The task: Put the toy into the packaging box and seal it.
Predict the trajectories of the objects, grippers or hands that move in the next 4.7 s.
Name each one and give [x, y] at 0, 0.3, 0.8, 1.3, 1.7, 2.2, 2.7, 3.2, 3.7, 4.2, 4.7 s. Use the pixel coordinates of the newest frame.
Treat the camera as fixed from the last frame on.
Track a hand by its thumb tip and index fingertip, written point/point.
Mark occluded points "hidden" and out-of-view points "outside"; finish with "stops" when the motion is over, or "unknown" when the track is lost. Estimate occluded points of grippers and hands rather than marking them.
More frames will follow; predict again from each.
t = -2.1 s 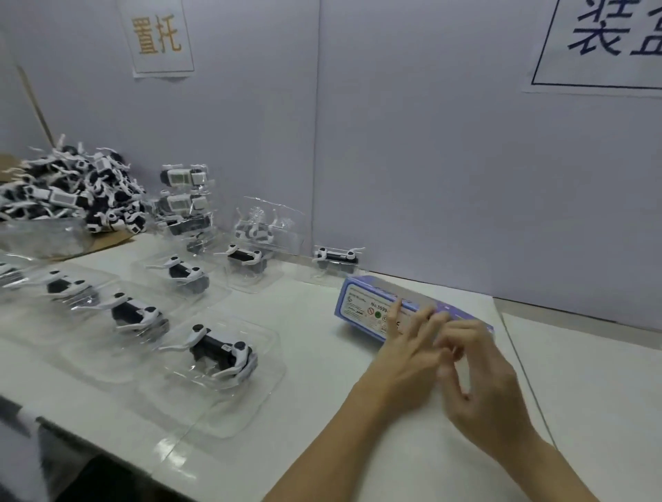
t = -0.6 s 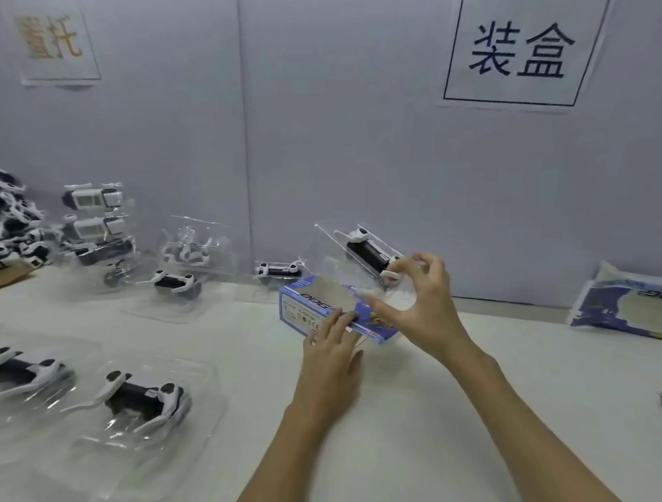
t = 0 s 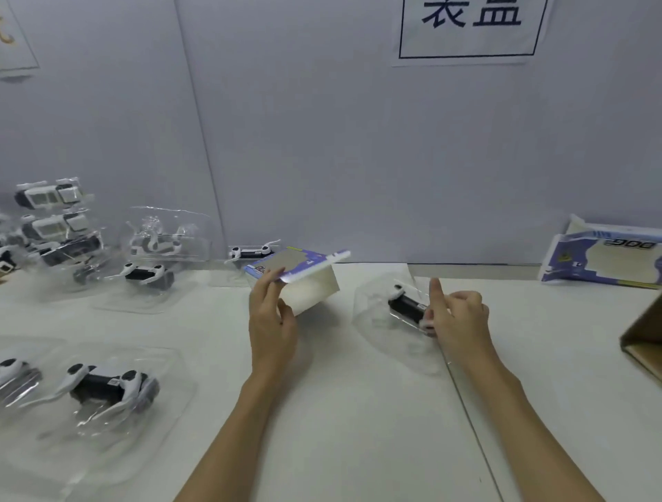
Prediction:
blue DOG packaging box: [297, 277] [302, 282] [315, 289] [307, 291] [302, 292] [301, 293] [299, 292] [297, 289] [297, 285] [292, 291] [301, 293]
robot dog toy in clear tray: [409, 308] [394, 317] [392, 325] [391, 320] [388, 322] [389, 320] [382, 319] [376, 318] [376, 319] [381, 306] [387, 330]
left hand: [275, 312]/[286, 275] [290, 319]/[310, 283] [308, 332]/[337, 293] [331, 338]/[346, 292] [329, 335]/[346, 294] [337, 334]/[346, 284] [331, 329]/[345, 285] [339, 329]/[349, 284] [334, 332]/[347, 287] [326, 322]/[333, 275] [317, 319]/[335, 267]
right hand: [424, 283]/[419, 319] [407, 327]/[412, 290] [404, 327]/[402, 296] [405, 314]/[408, 293] [407, 304]/[391, 289] [419, 298]/[402, 301] [409, 305]/[394, 294] [393, 306]/[379, 299] [387, 312]/[372, 310] [414, 274]/[415, 257] [408, 292]/[395, 278]

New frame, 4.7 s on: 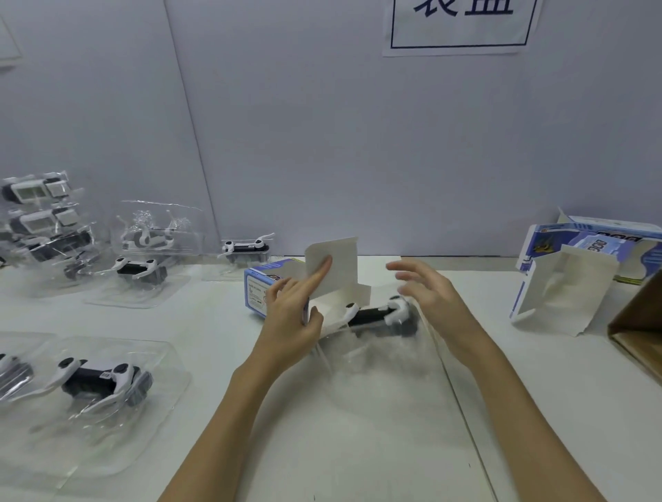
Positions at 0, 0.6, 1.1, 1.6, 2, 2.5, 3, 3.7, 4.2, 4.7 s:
blue DOG packaging box: [293, 285] [291, 282] [300, 285] [302, 289] [298, 288] [295, 287] [318, 291] [362, 300] [349, 326] [348, 327]
robot dog toy in clear tray: [378, 319] [380, 333] [375, 324] [379, 324] [372, 320] [369, 323] [355, 317] [353, 270] [343, 267] [345, 274]
left hand: [309, 310]/[326, 258] [303, 299]/[324, 261] [313, 294]/[312, 257] [321, 337]/[330, 269] [353, 342]/[340, 268] [328, 310]/[341, 282] [365, 326]/[362, 279] [363, 298]/[315, 237] [321, 268]/[319, 255] [320, 261]/[297, 246]
right hand: [399, 282]/[386, 268] [387, 340]/[382, 317] [379, 323]/[376, 286] [384, 323]/[383, 296] [399, 311]/[391, 281] [389, 302]/[375, 298] [393, 291]/[387, 273] [414, 258]/[405, 244] [390, 261]/[368, 252] [383, 261]/[400, 230]

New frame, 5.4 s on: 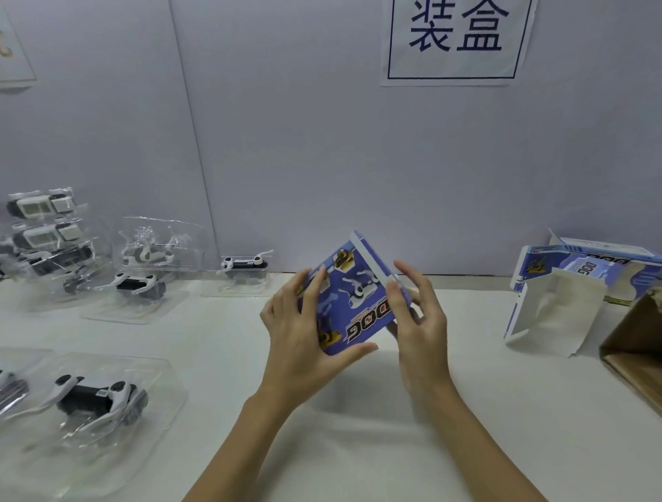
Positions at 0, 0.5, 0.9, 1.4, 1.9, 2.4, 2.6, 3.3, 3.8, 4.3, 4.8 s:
blue DOG packaging box: [346, 298] [328, 320] [327, 320] [327, 320] [324, 318] [320, 311] [320, 311] [318, 309] [330, 316] [332, 314] [356, 329]
left hand: [371, 335]/[322, 269] [368, 355]/[335, 272] [370, 354]/[335, 271] [370, 354]/[336, 273] [367, 352]/[332, 272] [365, 339]/[333, 270] [365, 341]/[338, 274] [361, 333]/[341, 274] [373, 346]/[343, 274] [321, 308]/[290, 292] [315, 292]/[315, 287]
right hand: [390, 286]/[394, 265] [376, 297]/[376, 268] [378, 298]/[376, 265] [375, 300]/[373, 267] [372, 302]/[366, 267] [375, 299]/[368, 265] [377, 297]/[368, 267] [351, 314]/[362, 266] [359, 307]/[368, 267] [396, 296]/[386, 276] [427, 286]/[391, 318]

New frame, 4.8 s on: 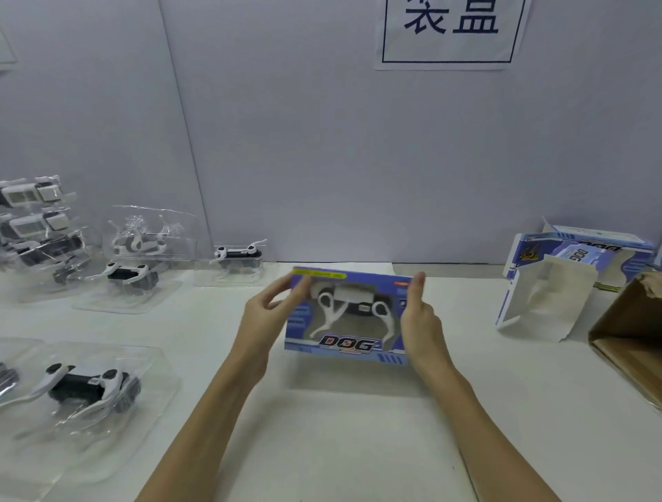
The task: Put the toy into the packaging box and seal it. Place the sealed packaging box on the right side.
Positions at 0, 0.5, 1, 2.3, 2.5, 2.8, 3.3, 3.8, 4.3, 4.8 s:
blue DOG packaging box: [349, 316] [345, 304] [342, 284] hidden hidden hidden hidden hidden hidden hidden
robot dog toy in clear tray: [352, 307] [351, 299] [341, 278] hidden hidden hidden hidden hidden hidden hidden
blue DOG packaging box: [549, 292] [549, 292] [549, 292] [432, 279] [372, 293] [355, 295] [357, 323] [361, 334] [368, 342] [364, 341]
left hand: [307, 278]/[308, 274] [315, 295]/[317, 286] [321, 294]/[312, 274] [337, 319]/[332, 289] [369, 360]/[337, 271] [340, 296]/[309, 254] [342, 308]/[312, 249] [346, 305]/[320, 246] [353, 314]/[343, 278] [352, 304]/[344, 275]
right hand: [419, 273]/[384, 305] [395, 283]/[391, 269] [370, 299]/[373, 302] [467, 250]/[456, 253] [462, 237]/[429, 245] [432, 256]/[446, 218] [375, 290]/[390, 240] [389, 274]/[384, 258] [421, 259]/[389, 245] [420, 269]/[394, 274]

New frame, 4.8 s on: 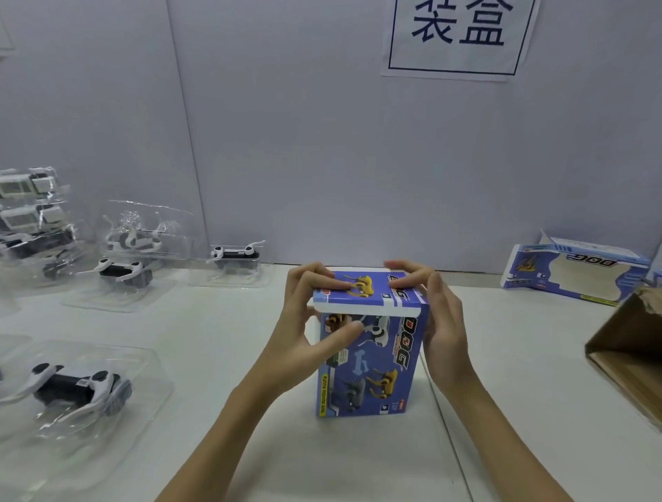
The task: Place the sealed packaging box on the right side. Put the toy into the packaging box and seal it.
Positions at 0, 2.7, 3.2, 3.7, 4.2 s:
blue DOG packaging box: [367, 349] [259, 296] [234, 286] [248, 288] [255, 295]
robot dog toy in clear tray: [124, 272] [274, 228] [368, 287] [336, 309] [332, 312]
left hand: [356, 311]/[348, 281] [303, 342]/[306, 329] [259, 320]/[267, 271] [266, 327]/[291, 278] [282, 333]/[301, 292]
right hand: [425, 277]/[398, 281] [289, 265]/[306, 254] [368, 310]/[385, 292] [344, 335]/[362, 317] [328, 348]/[350, 321]

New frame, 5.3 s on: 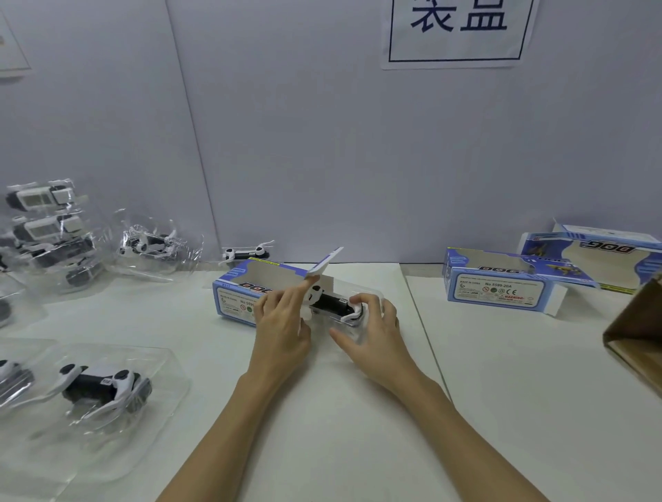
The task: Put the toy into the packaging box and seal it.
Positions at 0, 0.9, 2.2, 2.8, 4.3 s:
blue DOG packaging box: [267, 292] [291, 292] [352, 326] [355, 325] [319, 306]
robot dog toy in clear tray: [334, 306] [328, 309] [347, 270] [353, 271] hidden
left hand: [299, 332]/[315, 278] [317, 335]/[326, 276] [333, 288]/[321, 250] [330, 271]/[302, 235] [361, 341]/[328, 258]
right hand: [333, 331]/[351, 302] [337, 327]/[356, 282] [379, 270]/[373, 248] [383, 258]/[405, 220] [365, 286]/[370, 250]

